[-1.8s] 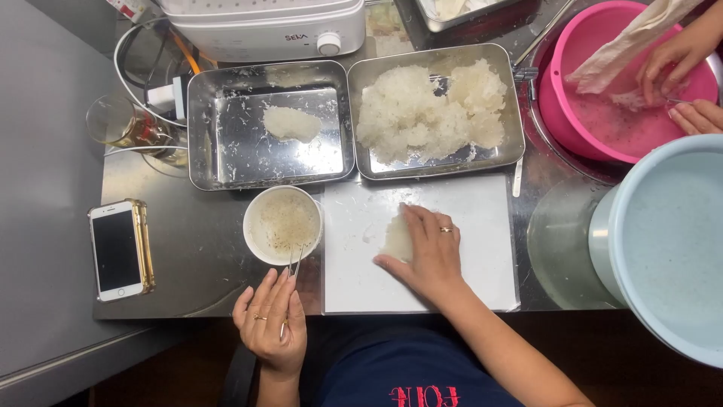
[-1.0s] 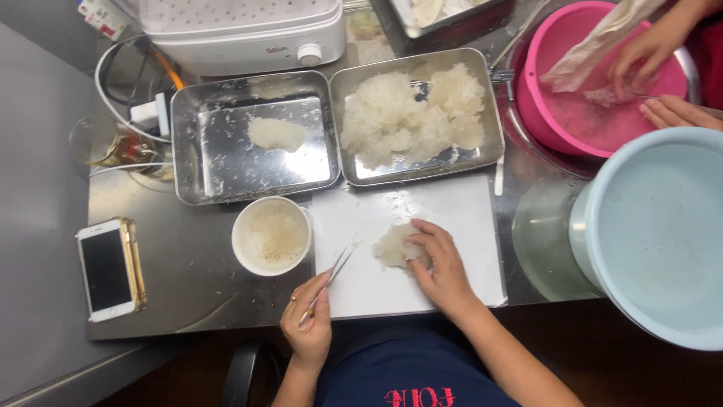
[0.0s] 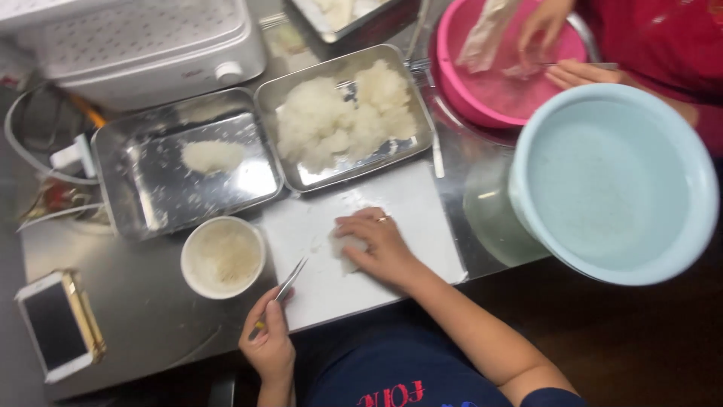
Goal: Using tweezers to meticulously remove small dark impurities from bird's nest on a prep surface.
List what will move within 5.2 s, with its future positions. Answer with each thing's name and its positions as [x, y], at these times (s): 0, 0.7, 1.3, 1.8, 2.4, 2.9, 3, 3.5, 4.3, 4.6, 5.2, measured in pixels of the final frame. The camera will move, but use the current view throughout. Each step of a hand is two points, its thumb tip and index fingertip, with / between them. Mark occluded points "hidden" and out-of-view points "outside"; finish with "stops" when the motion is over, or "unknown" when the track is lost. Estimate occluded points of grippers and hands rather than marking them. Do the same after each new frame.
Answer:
metal tweezers: [280, 295] [328, 275] [354, 261] [351, 265] [364, 260] [366, 258] [366, 258] [365, 262] [263, 276] [313, 278] [358, 258]
flat clump of bird's nest: [350, 244] [384, 233] stops
left hand: [272, 301]/[277, 290] [324, 282]/[327, 270] [354, 266]/[359, 254] [350, 272]/[355, 262] [363, 268]/[368, 257] [365, 266]/[369, 256] [365, 266]/[369, 257] [360, 272]/[367, 263] [265, 281]/[266, 274] [311, 293]/[313, 283] [355, 269]/[360, 259]
right hand: [345, 248]/[337, 233] [390, 219]/[379, 212] [377, 244]/[377, 205] [379, 254]/[390, 207] [397, 233]/[397, 221] [397, 233]/[399, 222] [397, 232]/[398, 222] [390, 240]/[391, 220] [392, 225]/[386, 210] [386, 230]/[385, 218] [384, 231]/[382, 226]

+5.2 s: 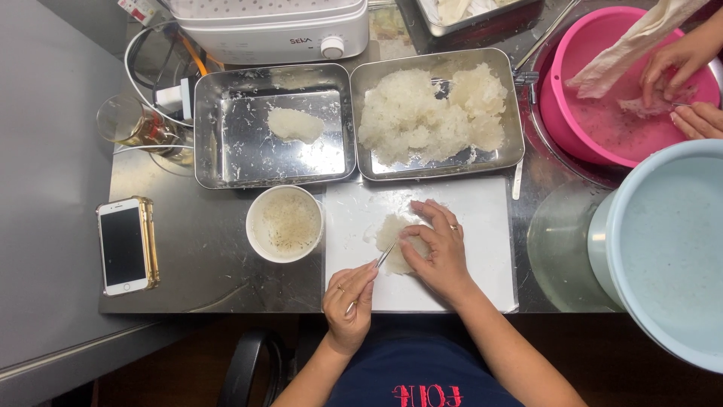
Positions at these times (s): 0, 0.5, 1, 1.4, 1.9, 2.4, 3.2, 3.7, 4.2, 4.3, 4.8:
metal tweezers: [374, 270] [374, 270] [377, 271] [369, 274] [367, 273] [291, 282] [404, 274] stops
left hand: [370, 280]/[376, 271] [369, 281]/[376, 272] [370, 284]/[377, 275] [362, 282]/[371, 271] [358, 281]/[368, 271] [292, 296]/[293, 282] [396, 287]/[404, 276] stops
right hand: [402, 243]/[401, 239] [403, 244]/[402, 238] [400, 245]/[401, 244] [405, 246]/[406, 236] [403, 249]/[403, 250] [434, 233]/[425, 231] [429, 248]/[428, 243] stops

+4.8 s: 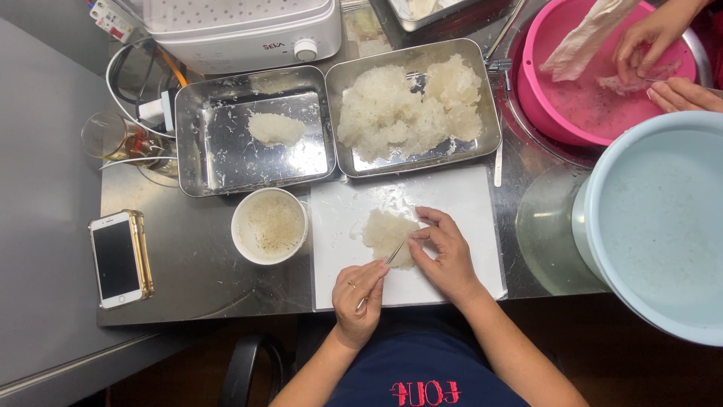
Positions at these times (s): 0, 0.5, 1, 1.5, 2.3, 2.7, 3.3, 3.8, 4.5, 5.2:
metal tweezers: [385, 266] [382, 267] [273, 275] [356, 280] [371, 270] [367, 269] [343, 274] [267, 289] [371, 273] [353, 275]
left hand: [380, 276]/[387, 267] [377, 277]/[384, 269] [273, 292]/[273, 279] [355, 294]/[359, 282] [367, 282]/[373, 272] [361, 279]/[368, 270] [338, 282]/[344, 272] [271, 297]/[270, 286] [368, 281]/[374, 271] [351, 283]/[356, 274]
right hand: [410, 241]/[411, 239] [411, 242]/[412, 238] [403, 238]/[406, 224] [400, 241]/[400, 239] [398, 242]/[401, 240] [399, 243]/[402, 231] [407, 236]/[405, 234] [409, 231]/[405, 228] [426, 229]/[415, 223] [390, 240]/[381, 230]

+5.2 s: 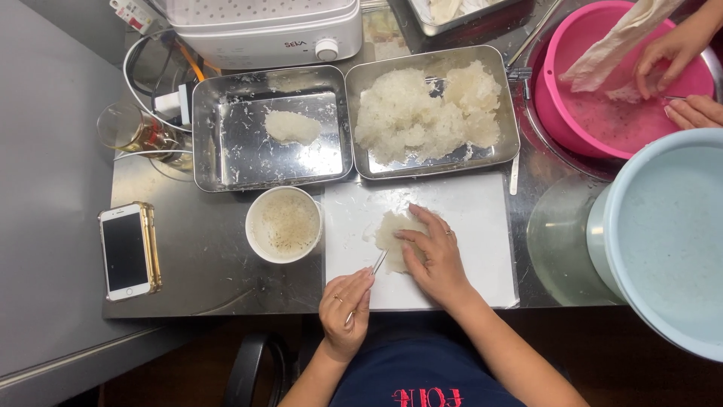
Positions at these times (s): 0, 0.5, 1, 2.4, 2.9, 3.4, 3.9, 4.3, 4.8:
metal tweezers: [369, 279] [373, 276] [375, 280] [371, 279] [370, 279] [370, 278] [363, 282] [356, 286] [275, 277]
left hand: [366, 288]/[372, 278] [370, 285]/[378, 277] [369, 291]/[377, 282] [367, 290]/[373, 280] [367, 288]/[373, 278] [366, 288]/[374, 279] [360, 288]/[366, 280] [348, 292]/[356, 284] [277, 285]/[276, 274]
right hand: [406, 246]/[397, 235] [408, 246]/[400, 234] [399, 250]/[400, 249] [415, 254]/[420, 255] [400, 264]/[398, 249] [400, 263]/[400, 248] [397, 264]/[402, 249] [398, 257]/[402, 257] [396, 252]/[406, 223]

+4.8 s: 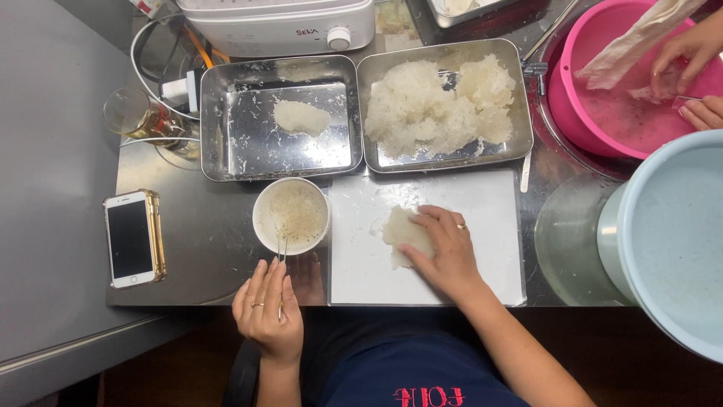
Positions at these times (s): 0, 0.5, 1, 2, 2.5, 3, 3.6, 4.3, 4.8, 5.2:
metal tweezers: [281, 269] [349, 277] [387, 270] [375, 273] [278, 268] [400, 275] [399, 271] [388, 273] [278, 270] [376, 281]
left hand: [283, 277]/[282, 266] [343, 291]/[348, 280] [384, 279]/[390, 270] [371, 278]/[379, 270] [277, 273]/[281, 268] [397, 286]/[404, 276] [397, 281]/[404, 274] [383, 282]/[390, 274] [280, 279]/[281, 269] [372, 297]/[377, 285]
right hand: [403, 247]/[413, 218] [423, 228]/[420, 216] [419, 236]/[414, 229] [423, 239]/[421, 235] [425, 245]/[429, 228] [428, 241]/[426, 234] [429, 240]/[426, 234] [412, 246]/[413, 240] [433, 240]/[426, 229] [429, 241]/[423, 238]

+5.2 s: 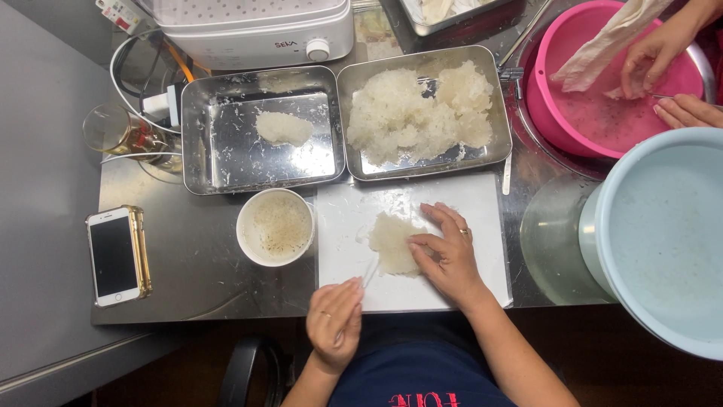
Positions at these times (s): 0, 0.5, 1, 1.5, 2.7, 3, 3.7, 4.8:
metal tweezers: [361, 288] [387, 276] [385, 278] [385, 278] [320, 278] [267, 283] [364, 285] [365, 277]
left hand: [358, 304]/[362, 292] [383, 287]/[390, 279] [383, 286]/[388, 279] [383, 287]/[390, 279] [316, 293]/[319, 280] [269, 288]/[269, 278] [361, 296]/[366, 284] [361, 285]/[368, 277]
right hand: [413, 246]/[408, 243] [412, 246]/[409, 245] [412, 246]/[410, 245] [412, 247]/[410, 246] [391, 275]/[413, 218] [392, 245]/[404, 220] [400, 246]/[396, 239] [401, 245]/[403, 242]

